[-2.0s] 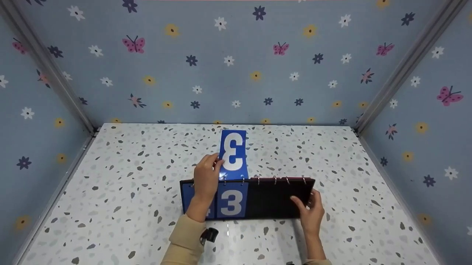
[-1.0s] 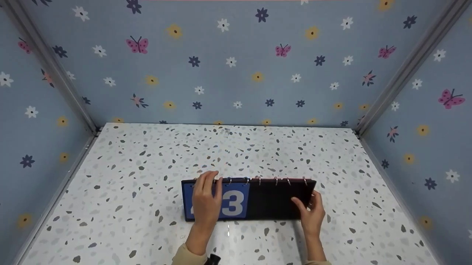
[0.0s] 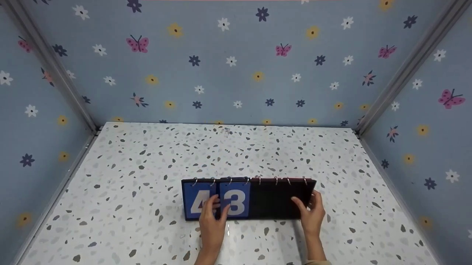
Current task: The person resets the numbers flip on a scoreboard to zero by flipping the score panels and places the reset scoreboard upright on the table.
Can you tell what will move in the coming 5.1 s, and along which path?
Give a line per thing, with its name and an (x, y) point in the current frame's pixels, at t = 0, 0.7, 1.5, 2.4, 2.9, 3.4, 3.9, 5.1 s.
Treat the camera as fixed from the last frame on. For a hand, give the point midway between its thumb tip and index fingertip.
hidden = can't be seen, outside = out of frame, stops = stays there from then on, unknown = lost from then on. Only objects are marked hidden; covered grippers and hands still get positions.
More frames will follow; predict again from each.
blue number card 3/2: (235, 201) (236, 204) (234, 212) (239, 195) (238, 170) (238, 157) (235, 155) hidden
left hand: (219, 197) (221, 200) (221, 202) (218, 188) (219, 168) (221, 155) (219, 154) (219, 179)

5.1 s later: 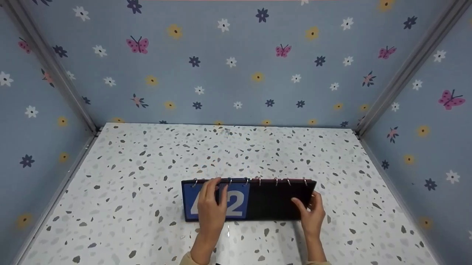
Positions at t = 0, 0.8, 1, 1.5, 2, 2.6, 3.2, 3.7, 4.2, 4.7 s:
blue number card 2/1: (235, 201) (235, 201) (235, 201) (234, 201) (235, 203) (232, 208) (235, 212) (238, 198) (236, 168) (235, 156)
left hand: (219, 179) (219, 197) (220, 199) (220, 199) (220, 201) (215, 201) (215, 199) (216, 189) (216, 166) (218, 155)

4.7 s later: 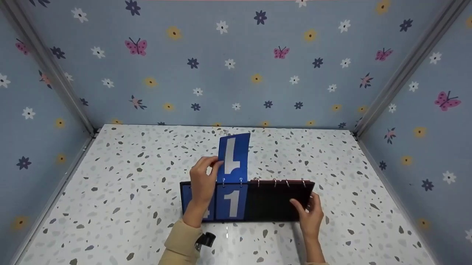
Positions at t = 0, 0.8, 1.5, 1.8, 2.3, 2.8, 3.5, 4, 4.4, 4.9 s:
blue number card 1/0: (232, 202) (232, 202) (232, 202) (232, 202) (234, 202) (234, 207) (231, 214) (235, 193) (235, 178) (235, 161)
left hand: (216, 157) (215, 158) (213, 182) (214, 192) (216, 199) (218, 204) (215, 203) (214, 191) (213, 175) (218, 157)

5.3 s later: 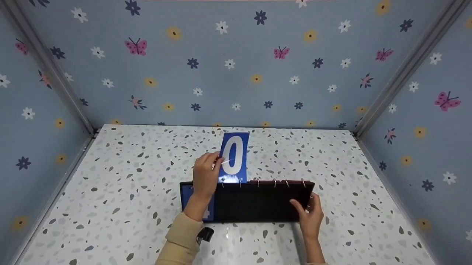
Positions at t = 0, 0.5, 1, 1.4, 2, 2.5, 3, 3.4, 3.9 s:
blue number card 4/3: (189, 199) (189, 199) (189, 199) (189, 199) (189, 199) (200, 204) (201, 204) (198, 206) (197, 216)
left hand: (217, 152) (214, 152) (207, 166) (193, 181) (185, 194) (187, 197) (184, 200) stops

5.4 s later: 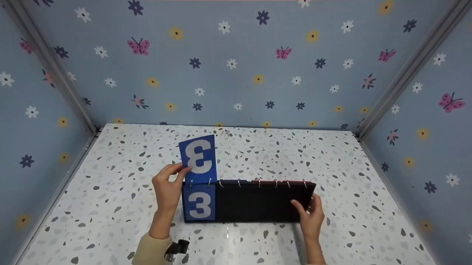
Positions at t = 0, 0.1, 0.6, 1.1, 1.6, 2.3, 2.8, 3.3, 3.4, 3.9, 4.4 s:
blue number card 3/2: (200, 203) (200, 203) (200, 203) (200, 203) (200, 203) (200, 203) (201, 203) (201, 206) (201, 206) (198, 212) (196, 216)
left hand: (183, 163) (185, 161) (184, 157) (181, 161) (173, 175) (186, 196) (188, 199) (185, 199) (185, 199) (180, 200) (177, 198)

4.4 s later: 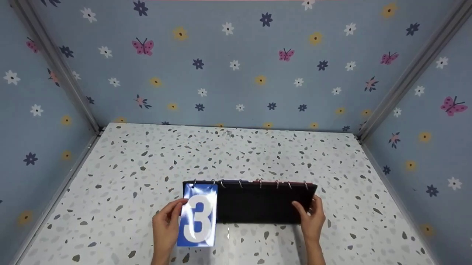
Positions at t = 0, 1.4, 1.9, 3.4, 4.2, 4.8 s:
blue number card 3/2: (198, 216) (205, 161) (203, 155) hidden hidden hidden
left hand: (179, 198) (189, 161) (186, 157) (179, 178) (186, 196) (188, 198)

